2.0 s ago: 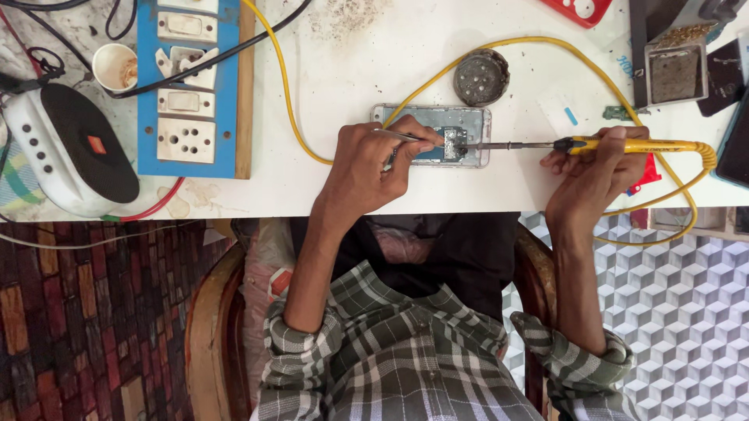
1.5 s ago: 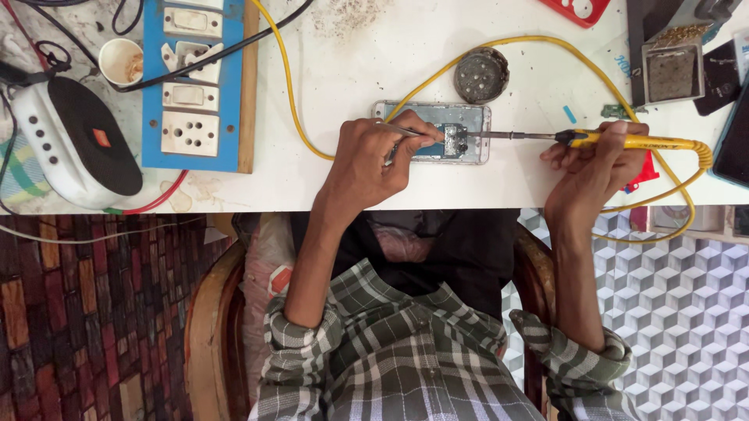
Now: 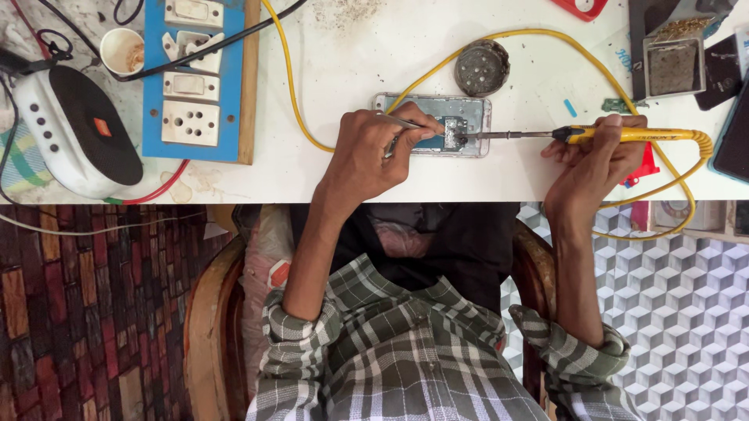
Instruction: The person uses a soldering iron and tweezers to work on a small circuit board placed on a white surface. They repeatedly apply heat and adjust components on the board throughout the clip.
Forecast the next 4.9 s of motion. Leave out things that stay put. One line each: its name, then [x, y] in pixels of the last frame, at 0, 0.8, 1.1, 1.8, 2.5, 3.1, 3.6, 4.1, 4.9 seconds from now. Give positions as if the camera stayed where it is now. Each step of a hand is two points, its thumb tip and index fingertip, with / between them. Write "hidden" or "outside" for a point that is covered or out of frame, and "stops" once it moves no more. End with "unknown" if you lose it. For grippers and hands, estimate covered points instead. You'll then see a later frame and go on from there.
yellow soldering iron: [583, 134] [581, 137] [583, 136] [589, 133] [584, 140] [556, 179] [529, 205] [487, 219] [464, 226]
right hand: [618, 117]/[601, 132] [617, 115]/[600, 128] [615, 116]/[601, 128] [628, 116]/[607, 130] [625, 123]/[608, 143] [573, 184]/[567, 175] [545, 211]/[545, 222] [487, 227]/[500, 236] [456, 237]/[471, 239]

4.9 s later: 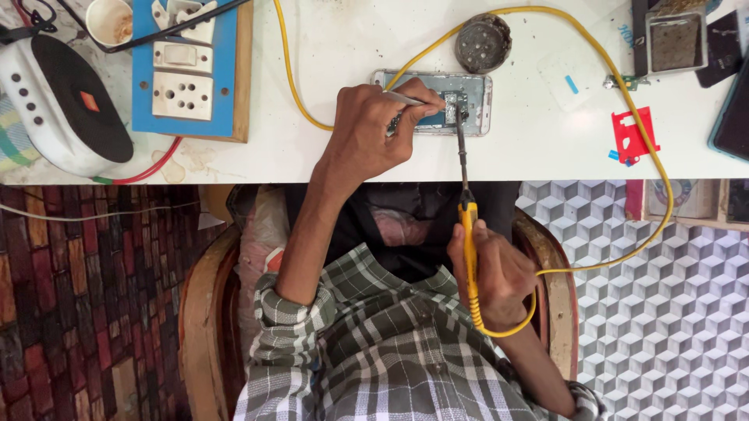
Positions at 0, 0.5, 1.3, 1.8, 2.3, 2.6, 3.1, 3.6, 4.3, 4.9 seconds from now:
yellow soldering iron: [468, 214] [466, 218] [483, 227] [584, 200] [595, 187] [614, 180] [594, 174] [584, 169] [598, 171] [606, 129]
metal tweezers: [411, 101] [409, 99] [410, 98] [414, 95] [399, 82] [405, 92] [370, 82] [388, 105] [405, 44] [416, 66]
left hand: [429, 101]/[436, 109] [427, 101]/[436, 105] [421, 102]/[430, 111] [427, 103]/[436, 110] [420, 81]/[420, 75] [420, 90]/[427, 79] [397, 78]/[392, 90] [406, 105]/[391, 133] [425, 48]/[427, 36] [423, 74]/[434, 67]
right hand: [459, 225]/[476, 227] [456, 230]/[471, 231] [480, 241]/[496, 247] [630, 206]/[585, 202] [629, 184]/[603, 195] [655, 180]/[616, 182] [637, 172]/[602, 175] [618, 167]/[592, 169] [642, 176]/[605, 171] [659, 119]/[629, 130]

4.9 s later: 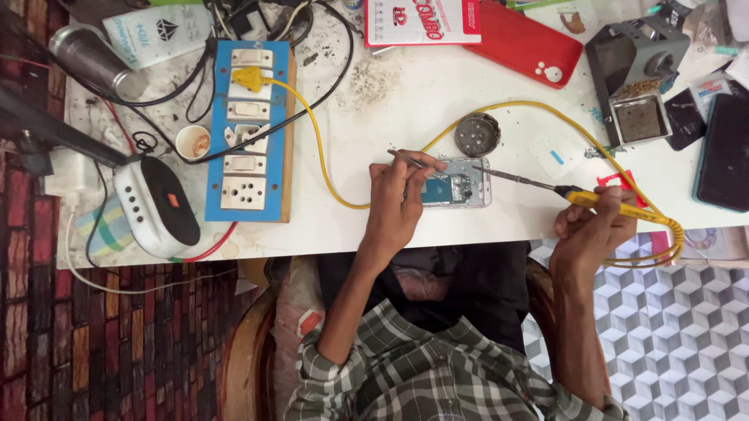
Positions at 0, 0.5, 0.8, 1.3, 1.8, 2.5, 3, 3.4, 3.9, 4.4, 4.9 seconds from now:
yellow soldering iron: [582, 198] [575, 210] [571, 206] [588, 221] [567, 232] [573, 224] [582, 205] [574, 205] [574, 201] stops
metal tweezers: [419, 165] [422, 171] [422, 173] [419, 173] [422, 173] [422, 177] [426, 175] [435, 162] [426, 160] [428, 165] [425, 169]
left hand: [424, 169]/[432, 165] [427, 177]/[433, 172] [434, 178]/[432, 184] [428, 179]/[435, 175] [430, 179]/[435, 174] [425, 182]/[429, 167] [427, 179]/[430, 169] [440, 173]/[438, 145] [434, 170]/[438, 153] [435, 172]/[439, 158] [435, 174]/[439, 168]
right hand: [620, 187]/[601, 197] [612, 197]/[597, 210] [610, 195]/[592, 206] [637, 210]/[600, 217] [607, 226]/[578, 233] [626, 217]/[590, 226] [633, 195]/[610, 207] [624, 194]/[591, 207] [623, 190]/[587, 204] [620, 189]/[582, 203] [618, 183]/[578, 197]

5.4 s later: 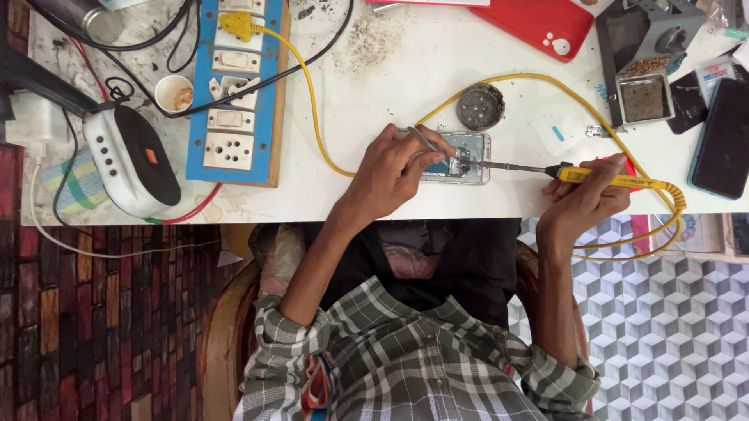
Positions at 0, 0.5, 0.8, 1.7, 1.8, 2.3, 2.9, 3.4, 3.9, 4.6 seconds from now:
yellow soldering iron: [573, 174] [571, 178] [571, 178] [569, 177] [570, 176] [574, 172] [580, 173] [606, 156] [606, 160] [597, 164]
metal tweezers: [426, 144] [423, 145] [422, 146] [414, 136] [414, 134] [416, 136] [418, 149] [394, 159] [440, 184] [385, 140]
small blue circuit board: [437, 164] [435, 166] [435, 167] [432, 164] [432, 163] [433, 163] [437, 161] [436, 143] stops
left hand: [437, 160]/[441, 158] [429, 144]/[443, 144] [425, 145]/[438, 142] [417, 138]/[438, 128] [413, 141]/[436, 119] [417, 143]/[432, 137] [421, 151]/[424, 143] [393, 164]/[397, 157] [438, 178]/[452, 178] [382, 153]/[371, 160]
right hand: [623, 160]/[578, 174] [621, 164]/[577, 179] [619, 163]/[576, 178] [620, 162]/[573, 180] [620, 162]/[573, 178] [624, 161]/[580, 174] [632, 158]/[589, 172] [651, 171]/[618, 162] [651, 170]/[622, 159] [640, 160]/[614, 163]

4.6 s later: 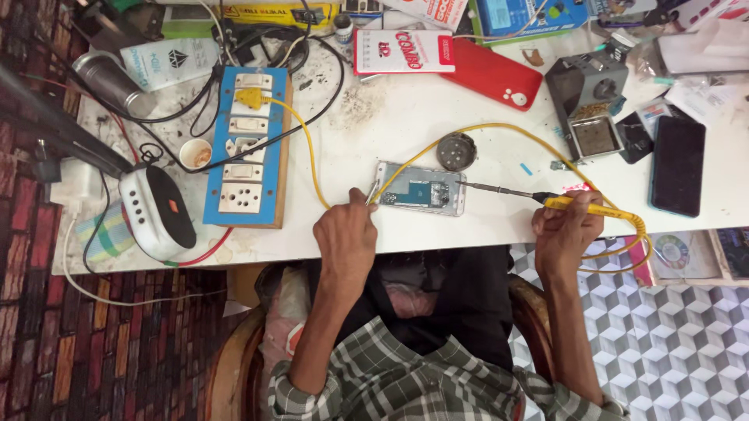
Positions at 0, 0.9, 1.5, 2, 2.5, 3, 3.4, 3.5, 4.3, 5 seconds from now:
yellow soldering iron: [557, 202] [563, 203] [566, 206] [569, 201] [564, 198] [560, 194] [560, 196] [558, 196] [542, 203] [544, 206]
metal tweezers: [372, 193] [389, 186] [401, 181] [391, 200] [379, 220] [413, 271] [370, 217] [369, 209] [396, 181] hidden
small blue circuit board: [419, 193] [419, 193] [421, 191] [423, 213] stops
silver phone frame: [419, 189] [419, 189] [425, 190] [426, 207] [423, 202] stops
left hand: [370, 204]/[361, 211] [346, 146]/[325, 140] [400, 192]/[402, 171] [387, 207]/[386, 197] [370, 212]/[374, 212] [396, 247]/[395, 241] [367, 217]/[359, 220] [349, 200]/[357, 201] [395, 170]/[404, 169] [401, 178]/[417, 180]
right hand: [590, 196]/[572, 201] [598, 196]/[576, 200] [602, 200]/[578, 201] [607, 198]/[582, 195] [595, 188]/[579, 197] [588, 186]/[577, 194] [587, 185]/[576, 195] [584, 185]/[574, 195] [560, 189]/[558, 202] [560, 192]/[555, 205]

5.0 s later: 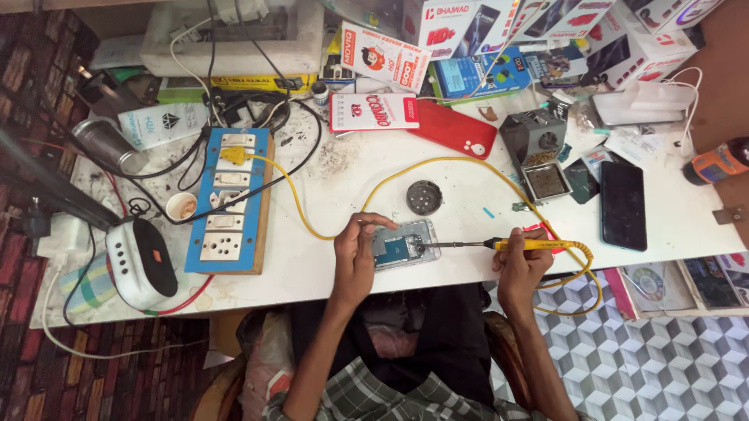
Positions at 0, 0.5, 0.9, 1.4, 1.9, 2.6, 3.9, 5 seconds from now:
metal tweezers: hidden hidden [372, 244] [377, 237] [367, 234] [379, 239] [376, 238] [388, 243]
left hand: [370, 223]/[386, 225] [381, 218]/[395, 220] [365, 239]/[380, 234] [379, 230]/[389, 220] [365, 227]/[374, 221] [382, 235]/[391, 236] [377, 238]/[388, 235] [387, 244]/[398, 244]

